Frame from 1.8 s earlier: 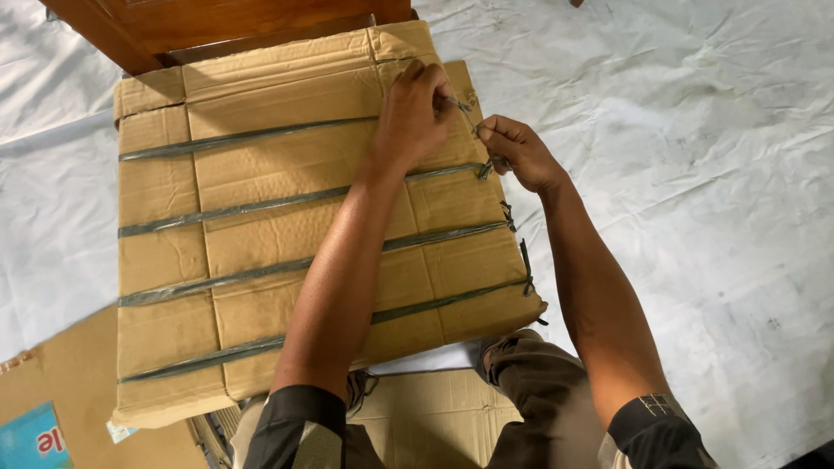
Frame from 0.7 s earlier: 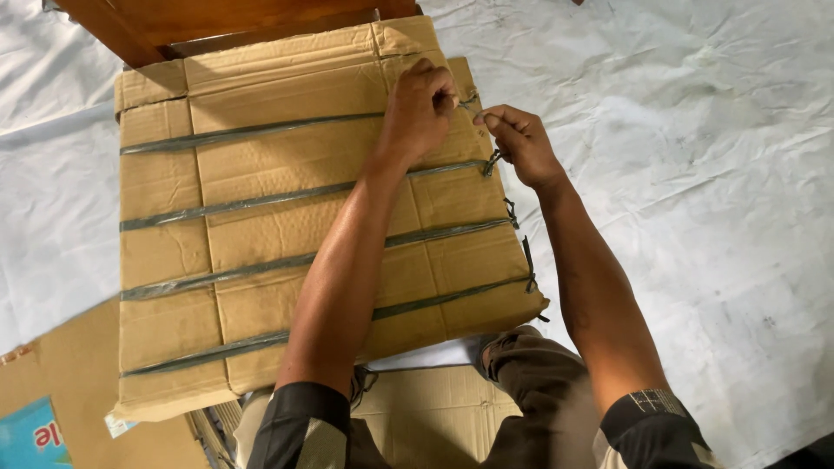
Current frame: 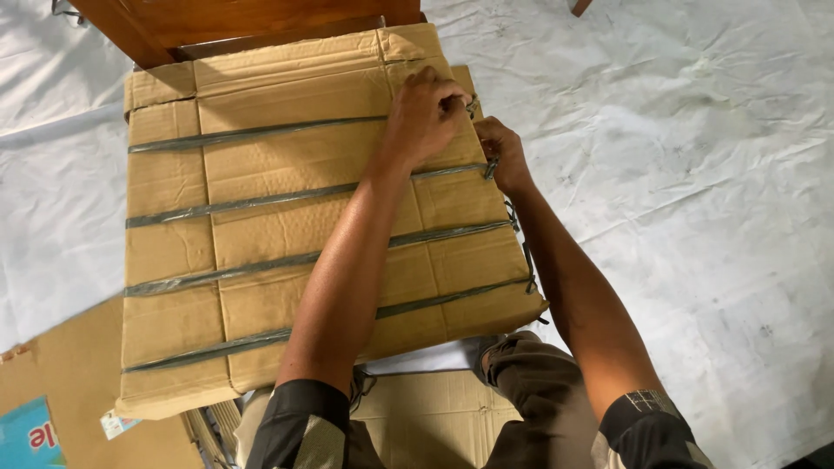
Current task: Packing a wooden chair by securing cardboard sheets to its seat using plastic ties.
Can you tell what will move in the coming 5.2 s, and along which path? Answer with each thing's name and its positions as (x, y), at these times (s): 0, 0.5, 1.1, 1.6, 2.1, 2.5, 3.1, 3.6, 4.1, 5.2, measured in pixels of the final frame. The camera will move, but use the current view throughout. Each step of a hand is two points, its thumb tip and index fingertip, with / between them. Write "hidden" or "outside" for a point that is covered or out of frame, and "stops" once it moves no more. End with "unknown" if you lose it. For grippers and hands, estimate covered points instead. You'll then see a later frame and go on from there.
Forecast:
grey plastic tie: (305, 125) (300, 121) (302, 119) (304, 116) (301, 118) (259, 127) stops
left hand: (458, 100)/(467, 101) (457, 103)/(473, 97) (460, 110)/(471, 104) (460, 108)/(472, 101) (461, 108)/(468, 103) (461, 116)/(465, 96) (316, 255)/(317, 234) (297, 272)/(298, 247) (288, 278)/(273, 269) (291, 459)/(287, 449)
right hand: (475, 137)/(467, 138) (456, 142)/(446, 121) (454, 140)/(445, 122) (459, 144)/(453, 139) (462, 142)/(456, 111) (533, 95)/(524, 59) (345, 205)/(335, 189) (304, 218)/(305, 200) (285, 240)/(288, 227) (316, 384)/(314, 378)

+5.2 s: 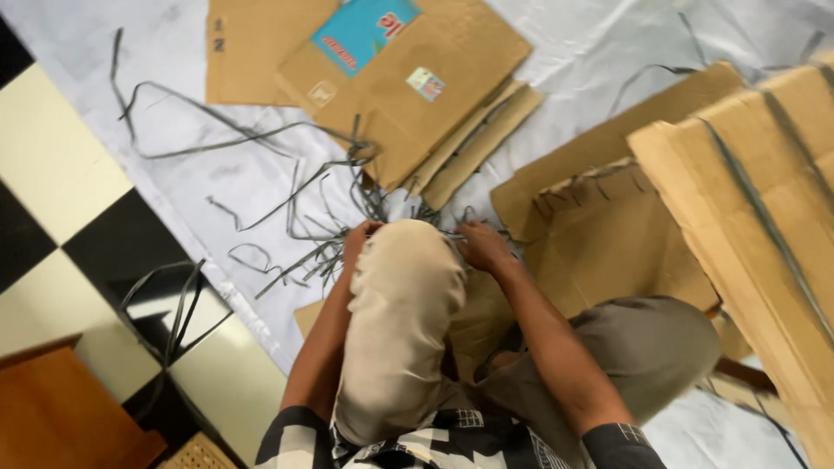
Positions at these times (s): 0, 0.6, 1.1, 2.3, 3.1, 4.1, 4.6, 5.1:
grey plastic tie: hidden (358, 210) (376, 192) (498, 191) (570, 284) (561, 312) (527, 285) (531, 272)
left hand: (381, 234)/(384, 225) (369, 213)/(364, 203) (395, 187)/(387, 178) (483, 34)/(499, 33) (561, 280)/(564, 270) (552, 314)/(547, 311) (527, 247)/(525, 236) (614, 157)/(614, 155)
right hand: (459, 243)/(458, 236) (465, 285)/(460, 272) (431, 228)/(432, 216) (543, 263)/(537, 260) (580, 286)/(571, 284) (612, 285)/(625, 276) (628, 289)/(630, 274) (628, 232)/(614, 241)

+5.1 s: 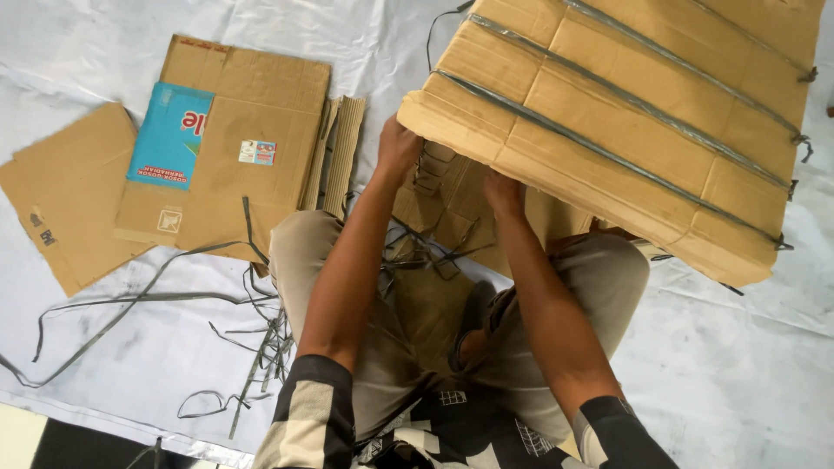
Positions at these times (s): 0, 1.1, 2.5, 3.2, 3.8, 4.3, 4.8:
grey plastic tie: (437, 248) (436, 240) (513, 250) (560, 241) (557, 238) (515, 205) (632, 244)
left hand: (422, 115)/(426, 111) (403, 104)/(409, 106) (579, 293)/(582, 311) (595, 267)/(596, 273) (618, 278)/(595, 286) (596, 214)/(594, 218) (558, 208)/(569, 215)
right hand: (484, 162)/(483, 175) (482, 164)/(478, 168) (676, 275)/(652, 280) (617, 283)/(613, 284) (634, 287)/(630, 282) (706, 299)/(705, 291) (735, 307)/(740, 295)

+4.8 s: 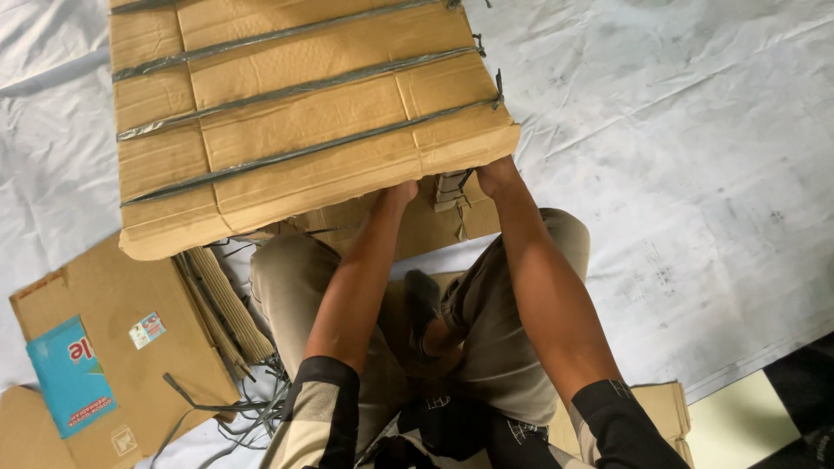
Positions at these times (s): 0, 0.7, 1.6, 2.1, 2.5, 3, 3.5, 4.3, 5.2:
grey plastic tie: (386, 168) (564, 73) (35, 187) (28, 18) outside outside (115, 25) outside outside
left hand: (352, 178)/(369, 173) (324, 240)/(328, 230) outside outside outside outside outside outside (87, 48)/(83, 31)
right hand: (515, 134)/(510, 123) (552, 78)/(577, 62) (471, 52)/(465, 40) (474, 75)/(472, 61) (486, 86)/(486, 80) (520, 96)/(515, 93) outside outside outside

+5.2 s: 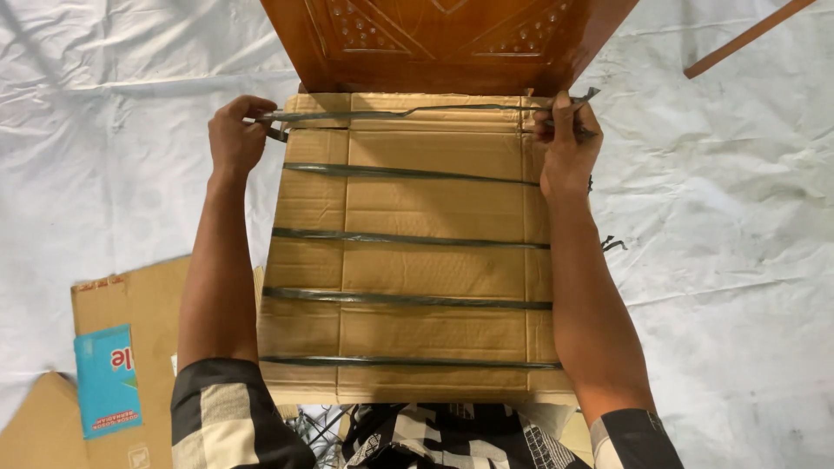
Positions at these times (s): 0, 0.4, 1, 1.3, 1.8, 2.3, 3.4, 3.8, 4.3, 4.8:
grey plastic tie: (410, 112) (437, 106) (434, 120) (434, 122) (431, 105) (437, 111) (434, 116) (435, 113) (441, 114) (443, 115)
left hand: (272, 117)/(275, 105) (292, 102)/(298, 97) (299, 105)/(300, 92) (313, 141)/(295, 91) (292, 107)/(298, 97) (301, 119)/(293, 104) (549, 121)/(556, 115) (549, 142)/(553, 131) (562, 115)/(560, 114) (568, 111)/(568, 116)
right hand: (563, 95)/(551, 108) (636, 99)/(617, 109) (657, 112)/(642, 118) (648, 99)/(633, 109) (634, 102)/(617, 110) (663, 120)/(649, 125) (594, 97)/(598, 97) (573, 104)/(573, 97) (578, 119)/(576, 115) (568, 123)/(576, 121)

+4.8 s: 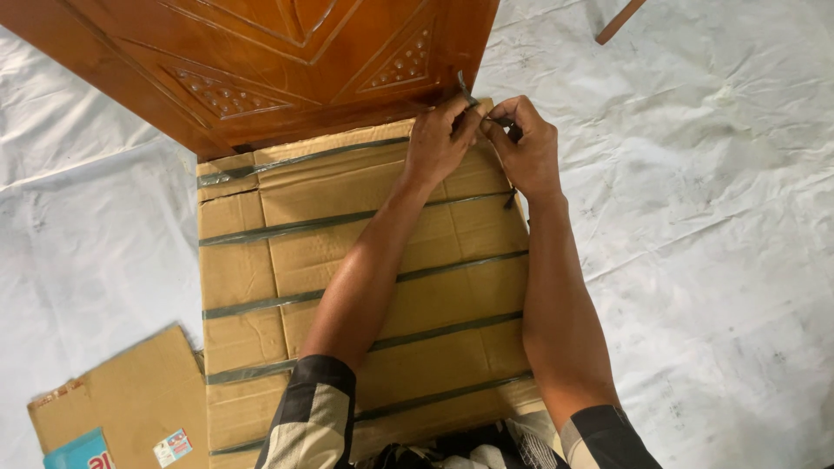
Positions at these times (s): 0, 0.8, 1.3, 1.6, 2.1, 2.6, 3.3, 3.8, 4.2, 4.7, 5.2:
left hand: (480, 111)/(482, 115) (469, 129)/(474, 91) (483, 142)/(490, 115) (483, 127)/(480, 120) (475, 119)/(472, 110) (473, 117)/(471, 109) (477, 136)/(482, 119) (482, 131)/(480, 123) (481, 129)/(477, 123) (484, 129)/(479, 114) (482, 130)/(489, 124)
right hand: (484, 123)/(491, 119) (490, 126)/(487, 128) (496, 102)/(492, 132) (493, 100)/(490, 127) (503, 96)/(510, 126) (491, 109)/(503, 132) (493, 112)/(508, 132) (502, 99)/(513, 122) (509, 105)/(516, 143) (499, 126)/(502, 128) (495, 130)/(504, 129)

